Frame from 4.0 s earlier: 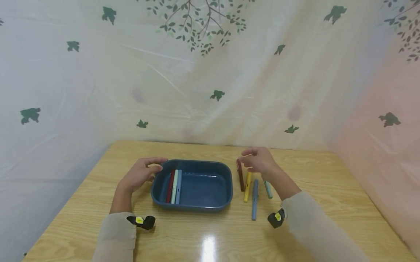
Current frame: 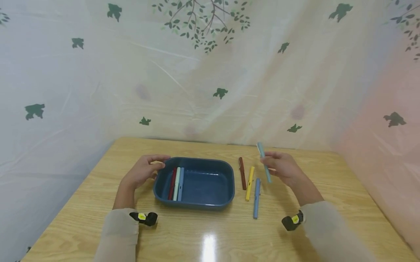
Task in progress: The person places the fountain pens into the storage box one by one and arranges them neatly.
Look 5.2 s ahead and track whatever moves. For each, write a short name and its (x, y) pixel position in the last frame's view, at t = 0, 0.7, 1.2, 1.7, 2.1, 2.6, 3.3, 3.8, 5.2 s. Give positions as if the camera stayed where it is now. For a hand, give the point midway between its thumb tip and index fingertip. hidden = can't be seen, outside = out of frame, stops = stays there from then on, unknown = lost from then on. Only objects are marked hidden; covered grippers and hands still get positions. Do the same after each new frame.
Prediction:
grey-green fountain pen: (264, 162) (245, 161) (229, 159) (215, 160) (205, 164) (196, 172) (190, 181) (190, 182) (187, 184)
right hand: (262, 156) (242, 156) (226, 154) (211, 155) (200, 159) (192, 166) (187, 177) (187, 179) (188, 182)

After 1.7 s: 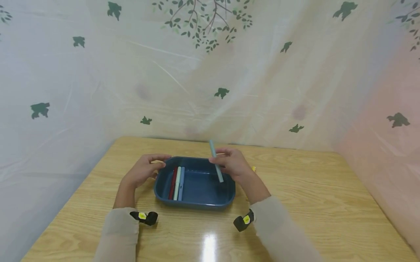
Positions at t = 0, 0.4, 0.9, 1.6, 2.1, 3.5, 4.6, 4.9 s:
grey-green fountain pen: (216, 161) (206, 165) (197, 172) (191, 181) (190, 182) (188, 184) stops
right hand: (212, 156) (201, 160) (193, 167) (187, 177) (187, 179) (189, 182) (188, 182) (191, 179)

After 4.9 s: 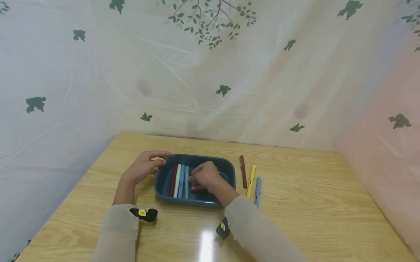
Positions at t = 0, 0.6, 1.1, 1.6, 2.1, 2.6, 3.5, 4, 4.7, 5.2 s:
blue fountain pen: (258, 196) (258, 196) (258, 196) (258, 196) (258, 196) (258, 196) (255, 197) (257, 198) (257, 185) (247, 173)
right hand: (191, 177) (201, 162) (222, 155) (246, 159) (259, 170) (262, 180) (258, 190) (260, 192) (259, 178) (248, 167)

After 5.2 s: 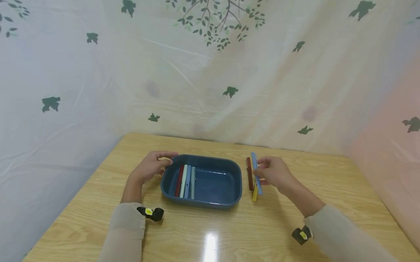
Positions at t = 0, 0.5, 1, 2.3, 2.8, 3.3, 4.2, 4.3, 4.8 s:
blue fountain pen: (257, 173) (243, 170) (230, 167) (204, 177) (201, 180) (202, 179) (198, 183) stops
right hand: (254, 169) (242, 164) (229, 162) (203, 173) (200, 176) (201, 175) (199, 182) stops

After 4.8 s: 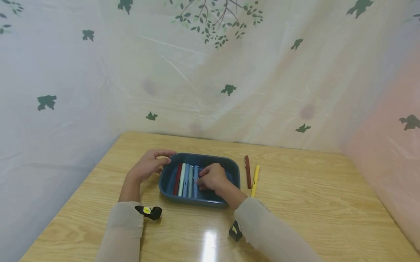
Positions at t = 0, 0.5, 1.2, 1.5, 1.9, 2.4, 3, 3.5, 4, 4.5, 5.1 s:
yellow fountain pen: (255, 182) (255, 182) (255, 182) (255, 182) (255, 182) (255, 182) (259, 181) (257, 183) (257, 183) (261, 181) (264, 173)
right hand: (199, 179) (207, 170) (225, 165) (231, 166) (243, 164) (255, 169) (257, 171) (256, 174) (254, 177) (257, 174) (259, 165)

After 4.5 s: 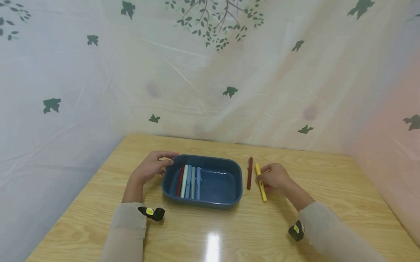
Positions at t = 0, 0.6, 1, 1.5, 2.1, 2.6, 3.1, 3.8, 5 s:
yellow fountain pen: (261, 182) (263, 174) (258, 166) (246, 161) (231, 161) (222, 164) (214, 171) (209, 180) (206, 183)
right hand: (259, 176) (261, 166) (255, 158) (244, 153) (226, 153) (216, 157) (208, 164) (206, 176) (206, 180)

